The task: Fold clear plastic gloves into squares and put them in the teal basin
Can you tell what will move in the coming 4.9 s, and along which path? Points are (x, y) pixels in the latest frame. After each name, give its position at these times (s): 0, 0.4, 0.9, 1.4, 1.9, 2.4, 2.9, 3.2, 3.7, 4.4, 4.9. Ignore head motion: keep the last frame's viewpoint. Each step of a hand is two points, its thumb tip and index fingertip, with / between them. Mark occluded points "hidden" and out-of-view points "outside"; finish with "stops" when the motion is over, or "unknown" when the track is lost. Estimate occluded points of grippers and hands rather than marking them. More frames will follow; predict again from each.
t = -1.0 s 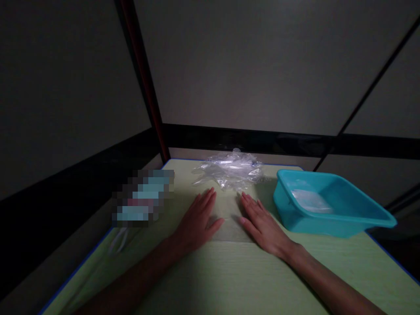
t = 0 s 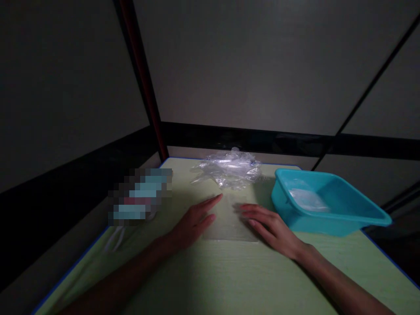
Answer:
left hand: (217, 219)/(223, 198) (222, 250)/(236, 221) (222, 271)/(238, 230) (222, 272)/(237, 227) (223, 273)/(236, 227) (221, 267)/(234, 221) (218, 232)/(232, 223) (218, 232)/(233, 224) unknown
right hand: (250, 225)/(240, 216) (254, 249)/(258, 250) (255, 240)/(261, 249) (256, 242)/(260, 250) (256, 242)/(259, 247) (259, 230)/(256, 234) (253, 238)/(241, 226) (255, 236)/(239, 227) (252, 239)/(235, 224) (254, 234)/(238, 224) (260, 228)/(244, 224)

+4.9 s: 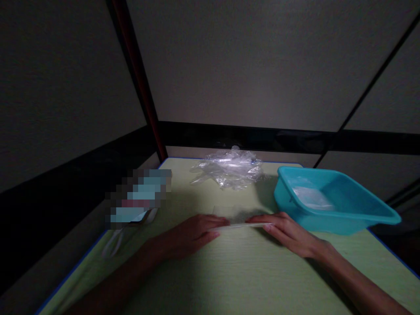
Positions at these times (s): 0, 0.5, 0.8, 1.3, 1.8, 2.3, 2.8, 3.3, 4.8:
clear plastic glove: (236, 218) (239, 234) (241, 247) (238, 241) (237, 230) (235, 231) (235, 230) (234, 229) (231, 224)
left hand: (221, 234)/(232, 224) (221, 232)/(227, 244) (218, 225)/(224, 238) (219, 219)/(227, 231) (211, 207)/(214, 201) (213, 205)/(218, 191) (217, 211)/(220, 191) (215, 213)/(221, 192) (212, 207)/(216, 193)
right hand: (263, 228)/(246, 224) (262, 217)/(261, 241) (258, 217)/(257, 233) (252, 213)/(250, 232) (255, 204)/(252, 198) (258, 215)/(247, 198) (256, 214)/(247, 197) (256, 212)/(248, 196) (249, 215)/(242, 200)

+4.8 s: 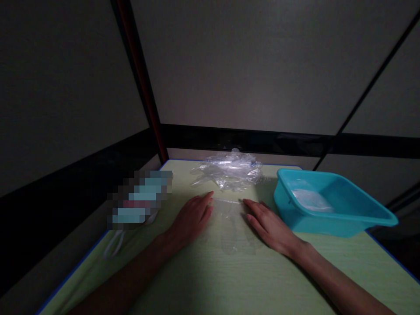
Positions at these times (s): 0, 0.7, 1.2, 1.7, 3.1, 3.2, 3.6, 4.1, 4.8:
clear plastic glove: (231, 226) (227, 225) (216, 238) (217, 239) (216, 238) (215, 239) (222, 233) (227, 233) (225, 231)
left hand: (212, 209)/(216, 195) (205, 201)/(210, 195) (203, 200)/(207, 195) (203, 203)/(209, 203) (201, 206)/(207, 207) (201, 205)/(207, 206) (216, 213)/(221, 200) (226, 236)/(229, 208) (208, 205)/(226, 208)
right hand: (249, 217)/(242, 202) (253, 214)/(245, 205) (248, 259)/(242, 262) (237, 262)/(232, 210) (233, 244)/(229, 208) (226, 252)/(224, 213) (233, 254)/(229, 213) unknown

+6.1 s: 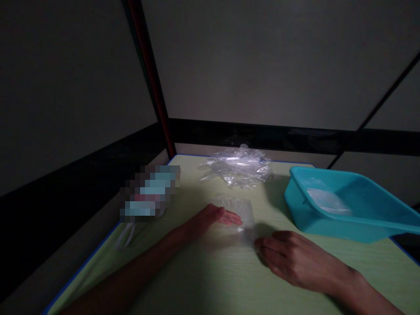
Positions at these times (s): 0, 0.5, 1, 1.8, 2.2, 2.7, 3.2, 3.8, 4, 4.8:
clear plastic glove: (234, 226) (231, 227) (230, 222) (231, 209) (233, 210) (232, 209) (228, 209) (235, 210) (236, 210) (232, 209)
left hand: (225, 208)/(242, 222) (226, 208)/(243, 223) (221, 201)/(237, 218) (215, 185)/(226, 205) (215, 190)/(226, 206) (211, 189)/(221, 202) (211, 189)/(221, 201) (249, 229)/(247, 203) (246, 229)/(241, 202) (235, 224)/(230, 198)
right hand: (264, 259)/(265, 262) (258, 246)/(249, 241) (260, 236)/(248, 231) (247, 209)/(254, 220) (251, 209)/(253, 205) (257, 206)/(255, 201) (232, 225)/(238, 199) (238, 224)/(237, 199) (237, 223)/(237, 200) (240, 219)/(239, 198)

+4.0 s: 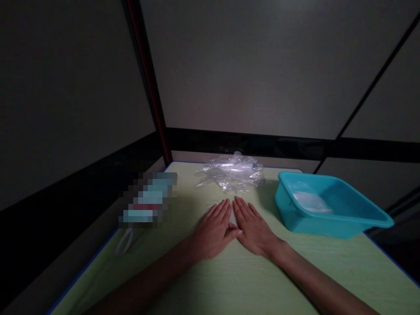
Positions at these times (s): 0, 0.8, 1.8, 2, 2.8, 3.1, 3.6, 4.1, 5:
clear plastic glove: (231, 214) (228, 213) (226, 212) (226, 215) (226, 215) (226, 215) (227, 219) (230, 223) (229, 211)
left hand: (241, 231)/(236, 206) (230, 228)/(225, 202) (201, 208)/(205, 189) (197, 204)/(203, 187) (235, 249)/(245, 226) (237, 254)/(250, 232) (229, 248)/(238, 218) (227, 235)/(237, 217) (224, 216)/(220, 206)
right hand: (232, 227)/(232, 204) (235, 222)/(234, 202) (249, 211)/(243, 204) (249, 217)/(242, 210) (250, 226)/(250, 229) (249, 229)/(249, 231) (248, 231)/(252, 233) (247, 240)/(246, 240) (234, 206)/(234, 199)

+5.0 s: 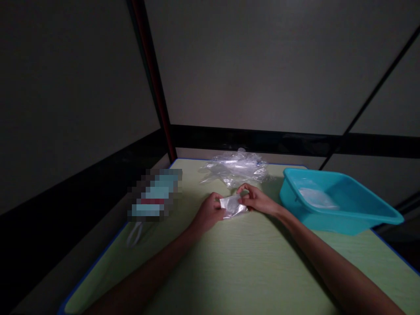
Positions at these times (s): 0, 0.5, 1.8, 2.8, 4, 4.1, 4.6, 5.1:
left hand: (228, 212)/(225, 202) (223, 207)/(216, 196) (214, 201)/(212, 192) (217, 204)/(220, 197) (229, 218)/(232, 198) (230, 222)/(233, 200) (228, 211)/(232, 212) (224, 198)/(219, 202)
right hand: (239, 201)/(238, 195) (238, 202)/(240, 194) (225, 233)/(219, 203) (225, 231)/(223, 196) (246, 212)/(242, 211) (244, 211)/(239, 211) (245, 202)/(246, 204) (241, 200)/(246, 193)

